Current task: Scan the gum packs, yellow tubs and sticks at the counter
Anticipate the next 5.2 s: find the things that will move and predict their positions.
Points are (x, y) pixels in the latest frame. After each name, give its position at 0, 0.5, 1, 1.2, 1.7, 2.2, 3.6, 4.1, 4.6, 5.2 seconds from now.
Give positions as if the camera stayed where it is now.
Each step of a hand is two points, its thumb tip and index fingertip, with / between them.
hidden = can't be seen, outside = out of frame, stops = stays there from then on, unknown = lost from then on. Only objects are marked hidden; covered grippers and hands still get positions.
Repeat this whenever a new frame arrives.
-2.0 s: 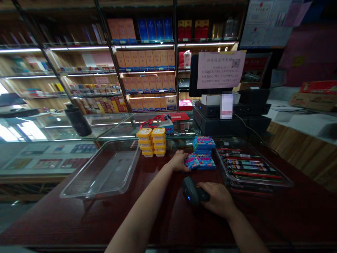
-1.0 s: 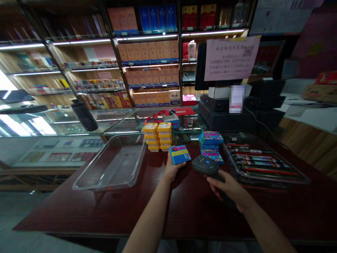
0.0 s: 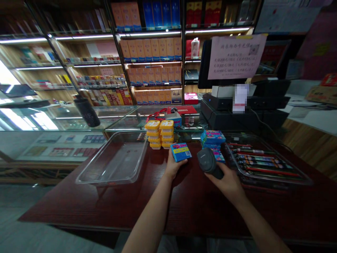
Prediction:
black handheld barcode scanner: (209, 164) (206, 172) (207, 172) (206, 173) (206, 172) (208, 176) (205, 178) (209, 167) (214, 168) (209, 172)
blue and pink gum pack: (181, 152) (173, 153) (168, 159) (166, 158) stops
blue and pink gum pack: (219, 155) (219, 155) (219, 155) (219, 155) (219, 155) (219, 155) (189, 147) (182, 151) stops
left hand: (188, 161)/(175, 145) (169, 161)/(172, 145) (167, 168)/(172, 156) (168, 164)/(168, 156) (166, 160)/(170, 154) (207, 163)/(205, 149) (196, 158)/(188, 144) (187, 160)/(179, 148) stops
right hand: (207, 172)/(210, 166) (211, 179)/(209, 168) (211, 179)/(210, 169) (210, 179)/(209, 169) (210, 179)/(210, 170) (214, 181)/(212, 170) (211, 184)/(209, 172) (208, 176)/(209, 167) (208, 172)/(212, 176) (211, 183)/(210, 172)

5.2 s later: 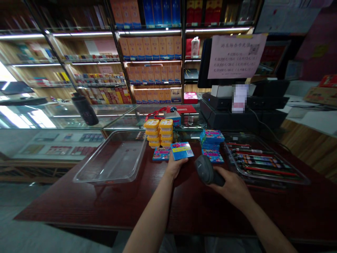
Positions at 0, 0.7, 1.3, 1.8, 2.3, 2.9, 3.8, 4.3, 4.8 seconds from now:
black handheld barcode scanner: (207, 171) (204, 186) (205, 185) (205, 185) (205, 185) (206, 185) (206, 184) (206, 183) (212, 170)
blue and pink gum pack: (182, 150) (167, 149) (165, 155) (166, 153) (163, 152) stops
blue and pink gum pack: (214, 157) (214, 157) (214, 157) (214, 157) (214, 157) (214, 157) (205, 155) (188, 149) (186, 153)
left hand: (188, 159)/(179, 146) (165, 156)/(168, 141) (164, 163)/(162, 151) (163, 161)/(161, 152) (160, 160)/(159, 152) (199, 162)/(203, 154) (204, 166)/(202, 150) (191, 151)/(189, 147) (192, 162)/(180, 146)
right hand: (209, 182)/(209, 171) (213, 192)/(209, 178) (213, 192)/(209, 179) (215, 192)/(210, 179) (214, 192)/(210, 179) (213, 193)/(210, 179) (213, 193)/(210, 178) (213, 192)/(211, 178) (212, 181)/(214, 171)

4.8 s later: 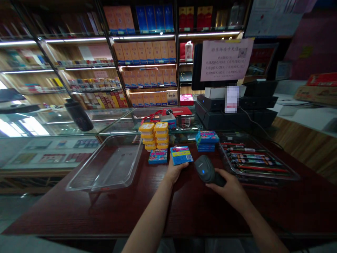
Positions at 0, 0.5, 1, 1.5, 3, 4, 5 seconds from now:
black handheld barcode scanner: (207, 171) (214, 172) (207, 170) (204, 179) stops
blue and pink gum pack: (181, 155) (179, 154) (179, 154) (171, 147) (162, 155) (158, 155) (158, 155)
blue and pink gum pack: (208, 136) (208, 136) (208, 136) (208, 136) (208, 136) (211, 136) (173, 150)
left hand: (188, 164)/(176, 148) (187, 162)/(173, 147) (187, 162)/(173, 147) (180, 156)/(167, 138) (164, 159)/(164, 150) (208, 140)/(206, 141) (181, 155)/(176, 153)

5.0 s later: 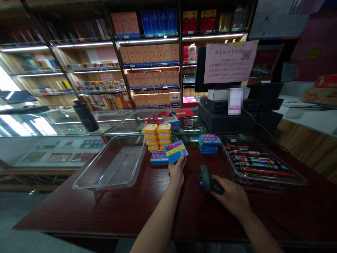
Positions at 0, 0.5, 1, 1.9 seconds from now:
blue and pink gum pack: (176, 151) (178, 153) (178, 153) (167, 144)
left hand: (184, 157)/(178, 154) (185, 159)/(180, 156) (185, 159)/(180, 155) (163, 153)/(165, 146)
right hand: (213, 190)/(211, 178) (202, 187)/(205, 180) unknown

